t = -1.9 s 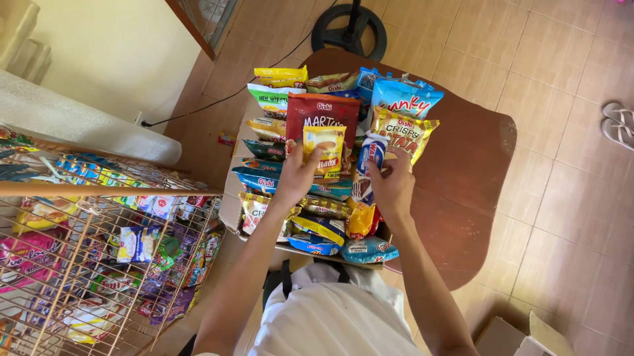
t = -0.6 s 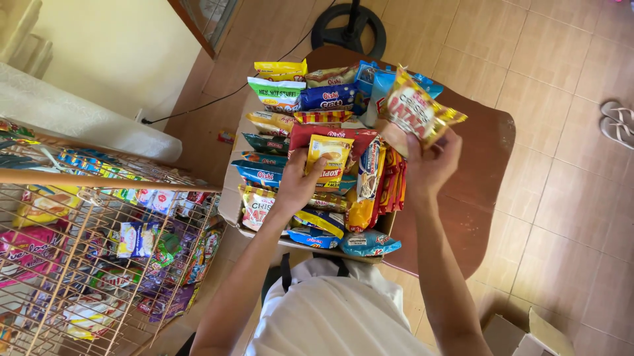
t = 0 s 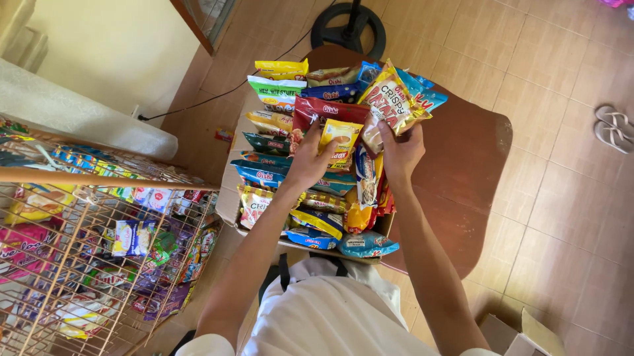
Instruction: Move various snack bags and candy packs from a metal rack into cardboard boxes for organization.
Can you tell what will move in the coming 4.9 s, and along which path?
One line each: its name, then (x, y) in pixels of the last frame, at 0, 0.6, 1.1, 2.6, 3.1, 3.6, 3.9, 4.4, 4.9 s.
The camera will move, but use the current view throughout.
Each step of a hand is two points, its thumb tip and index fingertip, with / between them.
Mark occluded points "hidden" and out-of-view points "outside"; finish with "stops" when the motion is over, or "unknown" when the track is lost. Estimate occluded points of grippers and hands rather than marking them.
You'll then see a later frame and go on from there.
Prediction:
red Marty's crackling bag: (325, 117) (326, 132) (327, 157) (323, 236) stops
yellow Kopiko sachet: (340, 142) (340, 151) (375, 186) (367, 197) stops
cardboard box full of Oishi snacks: (317, 170) (317, 170) (317, 170) (326, 170) (318, 171) (290, 208) (273, 259) outside outside
left hand: (337, 143)/(340, 130) (336, 151)/(331, 144) (367, 185)/(355, 171) (266, 169)/(258, 147) (258, 173)/(260, 167) (241, 233)/(238, 232) (239, 307)/(235, 307) outside outside
right hand: (383, 124)/(398, 127) (404, 137)/(406, 139) (379, 202)/(378, 191) (404, 172)/(408, 159) (390, 183)/(398, 196) (372, 185)/(381, 189) (348, 193)/(358, 198) (273, 264)/(275, 258) outside

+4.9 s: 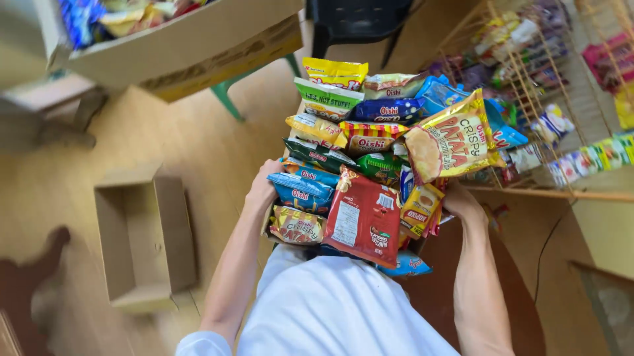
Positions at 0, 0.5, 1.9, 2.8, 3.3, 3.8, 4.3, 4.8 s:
cardboard box full of Oishi snacks: (362, 168) (314, 108) outside outside outside outside stops
left hand: (294, 173)/(288, 171) (254, 132)/(252, 131) outside outside/(250, 3) (245, 2)/outside outside outside (203, 51)/(205, 45)
right hand: (433, 193)/(434, 185) (392, 113)/(390, 104) outside outside outside outside outside outside

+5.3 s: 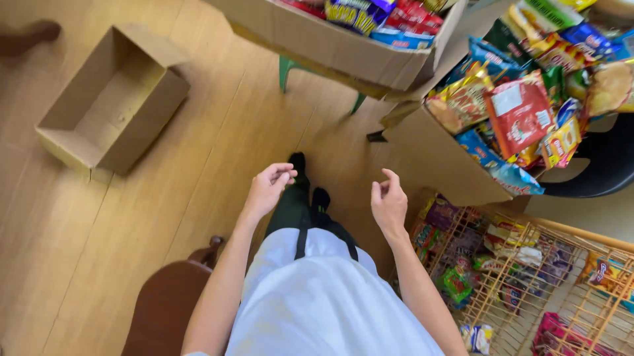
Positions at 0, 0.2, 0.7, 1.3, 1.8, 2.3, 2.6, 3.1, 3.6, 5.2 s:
plain open cardboard box: (112, 101) (112, 101) (112, 101) (112, 101) (112, 101) (111, 120) (133, 166) (142, 218) (191, 248) (337, 236)
left hand: (286, 177)/(291, 170) (264, 187)/(270, 180) (197, 225)/(201, 218) (144, 246)/(143, 244) (118, 230)/(102, 231) (96, 196)/(93, 191) (92, 229)/(95, 223) (81, 217)/(91, 210) (138, 188)/(147, 184) unknown
right hand: (376, 183)/(385, 171) (349, 201)/(355, 191) (271, 190)/(275, 184) (219, 182)/(224, 180) (198, 158)/(211, 152) (205, 138)/(215, 133) (231, 199)/(236, 198) (225, 293)/(229, 293) (235, 338)/(241, 340) (307, 238)/(316, 233)

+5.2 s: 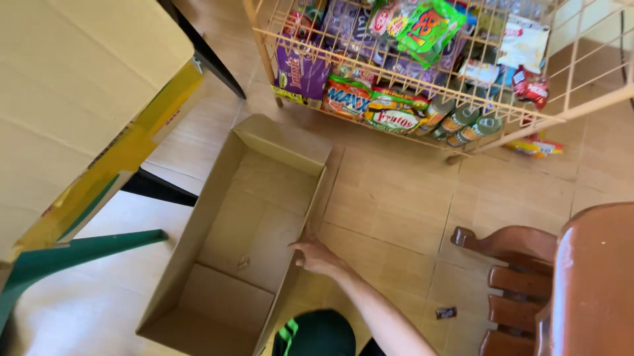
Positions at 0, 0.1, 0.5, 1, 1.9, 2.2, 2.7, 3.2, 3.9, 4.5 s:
plain open cardboard box: (243, 242) (237, 248) (278, 262) stops
pink candy bag: hidden hidden hidden outside outside outside outside outside outside (424, 67)
right hand: (295, 268)/(287, 250) (295, 267)/(287, 250) (372, 248)/(368, 237) (433, 219)/(429, 209) outside outside outside outside outside (440, 128)/(486, 70)

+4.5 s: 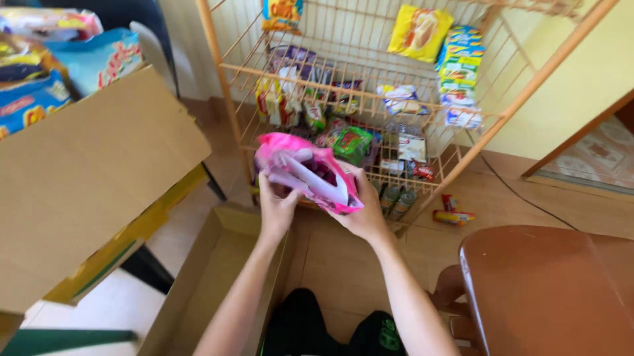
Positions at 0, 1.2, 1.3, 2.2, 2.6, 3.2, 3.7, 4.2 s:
plain open cardboard box: (218, 282) (213, 321) (216, 320) (245, 288) (243, 271) stops
pink candy bag: (307, 174) (196, 273) (195, 272) (238, 253) (265, 234) (272, 223) (244, 209) (243, 201)
left hand: (303, 189)/(297, 177) (194, 280)/(187, 273) (192, 283)/(185, 274) (231, 259)/(228, 252) (258, 238)/(256, 233) (263, 214)/(256, 219) (238, 220)/(240, 221) (228, 210)/(237, 208)
right hand: (320, 203)/(337, 175) (269, 303)/(259, 287) (275, 312)/(269, 295) (304, 271)/(289, 260) (276, 250)/(278, 226) (274, 235)/(281, 216) (259, 210)/(261, 187) (267, 224)/(269, 206)

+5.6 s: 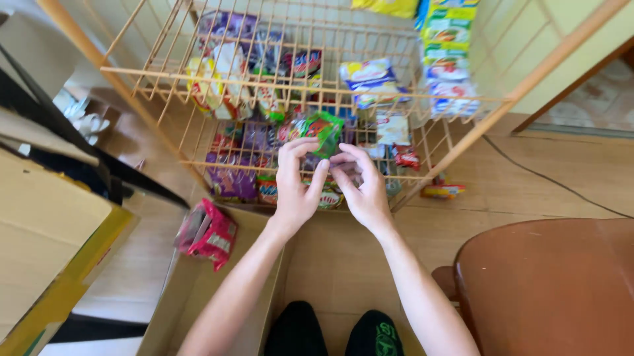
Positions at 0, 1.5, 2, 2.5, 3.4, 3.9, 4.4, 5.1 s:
yellow-green Knorr sachet strip: (448, 32) (447, 41) (460, 51) (450, 75) (364, 282) (355, 275) (343, 284) (336, 270)
left hand: (323, 161)/(312, 144) (422, 84)/(420, 62) (457, 55)/(434, 46) (442, 71)/(418, 73) (365, 214)/(357, 207) (348, 244)/(327, 229) (327, 240)/(330, 240) (327, 238)/(310, 218)
right hand: (334, 172)/(342, 147) (435, 83)/(437, 68) (469, 49)/(469, 46) (458, 94)/(460, 79) (398, 216)/(393, 208) (371, 256)/(366, 247) (356, 264)/(347, 262) (336, 288)/(337, 267)

